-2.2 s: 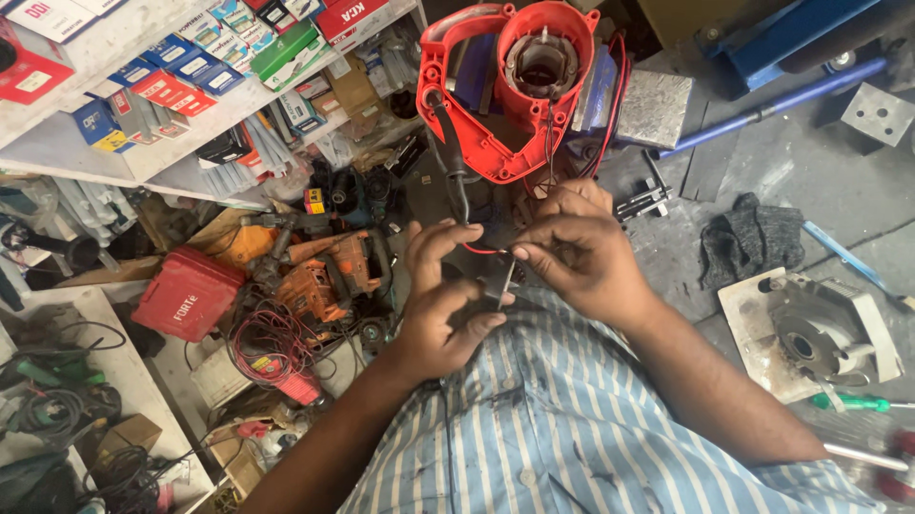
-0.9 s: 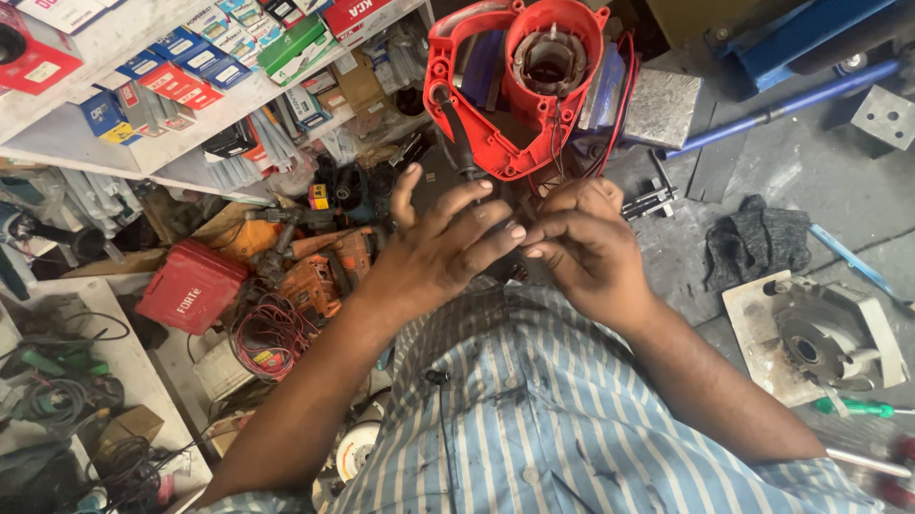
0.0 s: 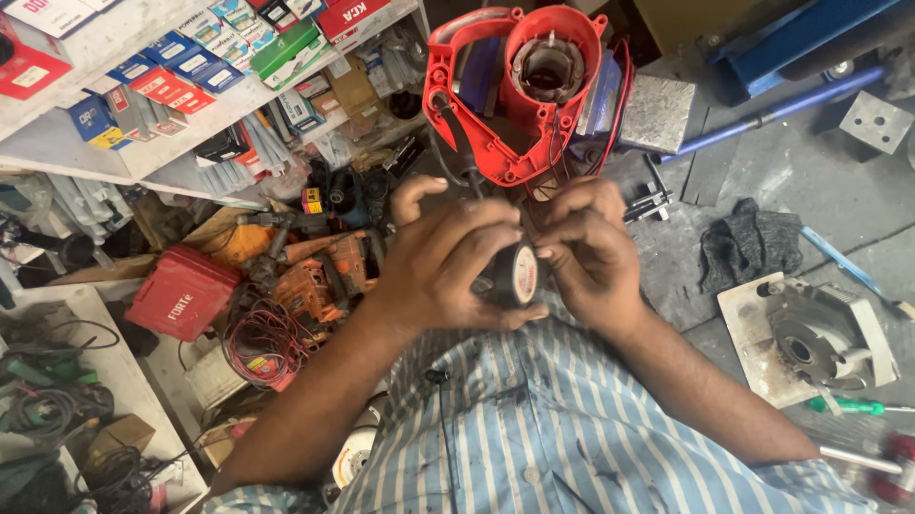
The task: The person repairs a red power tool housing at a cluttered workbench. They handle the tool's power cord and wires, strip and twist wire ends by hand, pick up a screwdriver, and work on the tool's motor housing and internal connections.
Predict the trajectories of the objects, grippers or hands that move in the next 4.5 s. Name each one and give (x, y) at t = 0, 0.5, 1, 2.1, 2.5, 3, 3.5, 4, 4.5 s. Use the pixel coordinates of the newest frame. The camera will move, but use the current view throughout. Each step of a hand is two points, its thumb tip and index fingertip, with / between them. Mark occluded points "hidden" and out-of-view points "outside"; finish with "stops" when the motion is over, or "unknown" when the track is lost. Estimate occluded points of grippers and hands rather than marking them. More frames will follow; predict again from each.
black electrical tape roll: (510, 276) (505, 272) (501, 270) (513, 278) (515, 279) (514, 198) (516, 275) hidden hidden
left hand: (547, 313)/(511, 231) (547, 291)/(525, 225) (527, 272)/(526, 266) (512, 241)/(512, 233) (531, 281)/(521, 252) (557, 239)/(512, 183) (530, 277)/(524, 225) (540, 250)/(537, 220) (499, 258)/(516, 236)
right hand: (526, 248)/(540, 242) (533, 239)/(550, 242) (533, 236)/(553, 236) (521, 284)/(525, 241) (531, 255)/(534, 245) (532, 247)/(547, 242) (534, 246)/(547, 240) (533, 239)/(552, 239) (529, 265)/(560, 262)

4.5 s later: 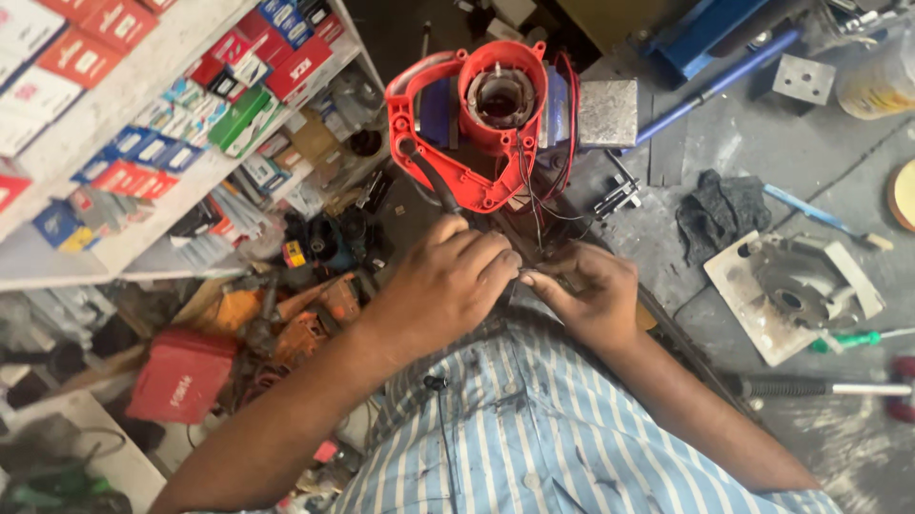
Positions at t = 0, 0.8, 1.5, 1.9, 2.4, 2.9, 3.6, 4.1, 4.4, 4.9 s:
left hand: (497, 282)/(508, 257) (491, 299)/(481, 292) (483, 315)/(471, 296) (497, 300)/(472, 279) (499, 293)/(467, 276) (503, 301)/(472, 277) (478, 304)/(477, 280) (486, 309)/(480, 293) (495, 306)/(472, 288) (488, 297)/(473, 279)
right hand: (524, 279)/(552, 269) (480, 328)/(498, 312) (444, 343)/(481, 298) (454, 306)/(479, 290) (457, 295)/(497, 299) (459, 311)/(498, 310) (456, 328)/(494, 310) (491, 315)/(488, 310) (485, 321)/(480, 308) (449, 318)/(482, 312)

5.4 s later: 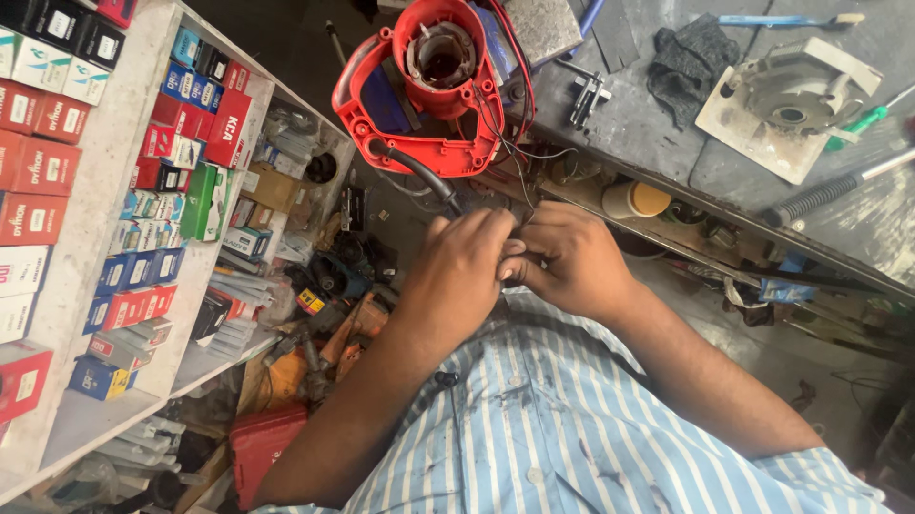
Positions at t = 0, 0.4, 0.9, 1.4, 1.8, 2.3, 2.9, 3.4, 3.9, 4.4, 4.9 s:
black electrical tape roll: hidden hidden hidden hidden hidden hidden hidden (573, 271) (797, 225) (907, 225) outside
left hand: (511, 249)/(503, 243) (520, 246)/(507, 240) (522, 242)/(513, 230) (534, 236)/(514, 195) (512, 238)/(505, 208) (523, 250)/(518, 235) (513, 243)/(519, 226) (508, 257)/(498, 248) (480, 247)/(462, 225) (778, 184)/(785, 182) (782, 203)/(794, 186)
right hand: (498, 275)/(520, 254) (490, 265)/(529, 251) (480, 269)/(522, 260) (521, 278)/(573, 236) (539, 225)/(547, 210) (536, 232)/(537, 228) (541, 238)/(543, 233) (554, 281)/(571, 249) (784, 224)/(805, 214) outside outside

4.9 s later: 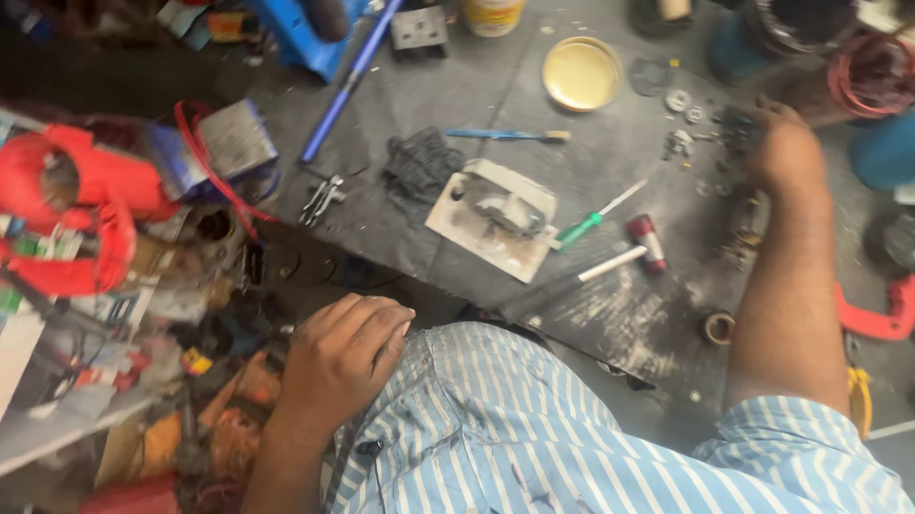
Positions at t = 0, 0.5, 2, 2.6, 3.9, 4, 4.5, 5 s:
green-handled screwdriver: (589, 223) (589, 223) (560, 264) (510, 278) (516, 301) (509, 298) (441, 312) (339, 357)
teal and black switch: (738, 126) (716, 128) hidden hidden hidden hidden hidden hidden
left hand: (402, 326)/(402, 311) (296, 372)/(291, 360) (472, 272)/(485, 244) (515, 263)/(519, 287) (469, 317)/(460, 307) (462, 318)/(453, 308) (403, 341)/(387, 334) (268, 397)/(249, 389)
right hand: (749, 150)/(741, 94) (709, 147)/(722, 113) (556, 269)/(540, 249) (517, 296)/(508, 307) (517, 320)/(511, 298) (510, 317)/(501, 296) (445, 329)/(430, 303) (331, 381)/(310, 352)

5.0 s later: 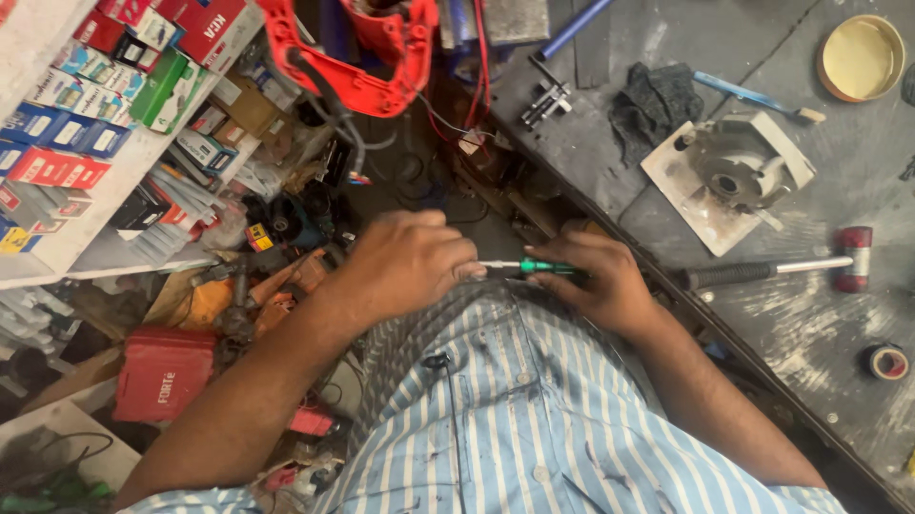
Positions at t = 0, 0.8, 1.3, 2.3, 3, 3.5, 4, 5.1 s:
red power tool housing: (350, 43) (350, 43) (350, 43) (350, 43) (369, 28) (364, 8) (373, 21) (373, 24)
black power cord: (323, 93) (323, 93) (323, 93) (323, 93) (340, 123) (289, 58) (282, 37) (297, 56)
green-handled screwdriver: (532, 266) (402, 305) (423, 283) (556, 148) (398, 199) (376, 204) (391, 145) (376, 129)
teal and black switch: hidden hidden hidden (244, 54) (231, 45) (223, 39) (209, 34) (222, 58)
left hand: (483, 278)/(461, 265) (373, 315)/(361, 309) (373, 285)/(352, 281) (299, 93)/(287, 43) (338, 122)/(344, 90) (303, 91)/(299, 51) (279, 66)/(283, 43) (284, 78)/(294, 56)
right hand: (536, 284)/(528, 249) (406, 325)/(410, 301) (430, 307)/(435, 282) (492, 169)/(509, 148) (361, 206)/(362, 189) (355, 163)/(365, 158) (368, 108)/(380, 105) (381, 110)/(381, 88)

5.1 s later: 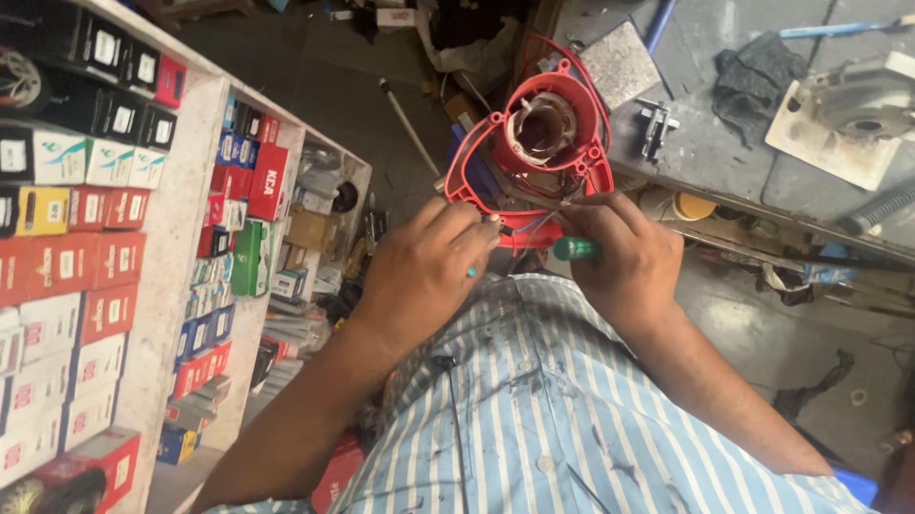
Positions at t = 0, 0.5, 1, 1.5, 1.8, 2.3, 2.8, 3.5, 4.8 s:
green-handled screwdriver: (575, 248) (657, 247) (558, 308) (575, 285) (577, 272) (589, 359) (850, 229) (893, 189) (801, 205)
teal and black switch: (470, 271) (471, 278) (472, 284) (484, 288) (483, 287) (480, 286) (767, 263) (766, 129) (766, 129)
left hand: (488, 248)/(491, 227) (508, 277)/(497, 272) (491, 242)/(492, 233) (491, 258)/(495, 239) (493, 268)/(490, 265) (496, 263)/(498, 229) (714, 277)/(738, 244) (848, 209)/(873, 170) (852, 221)/(825, 226)
right hand: (564, 228)/(567, 213) (605, 207)/(612, 196) (532, 270)/(525, 254) (564, 276)/(544, 230) (562, 247)/(556, 227) (550, 311)/(561, 298) (864, 224)/(850, 198) (889, 215)/(884, 176) outside

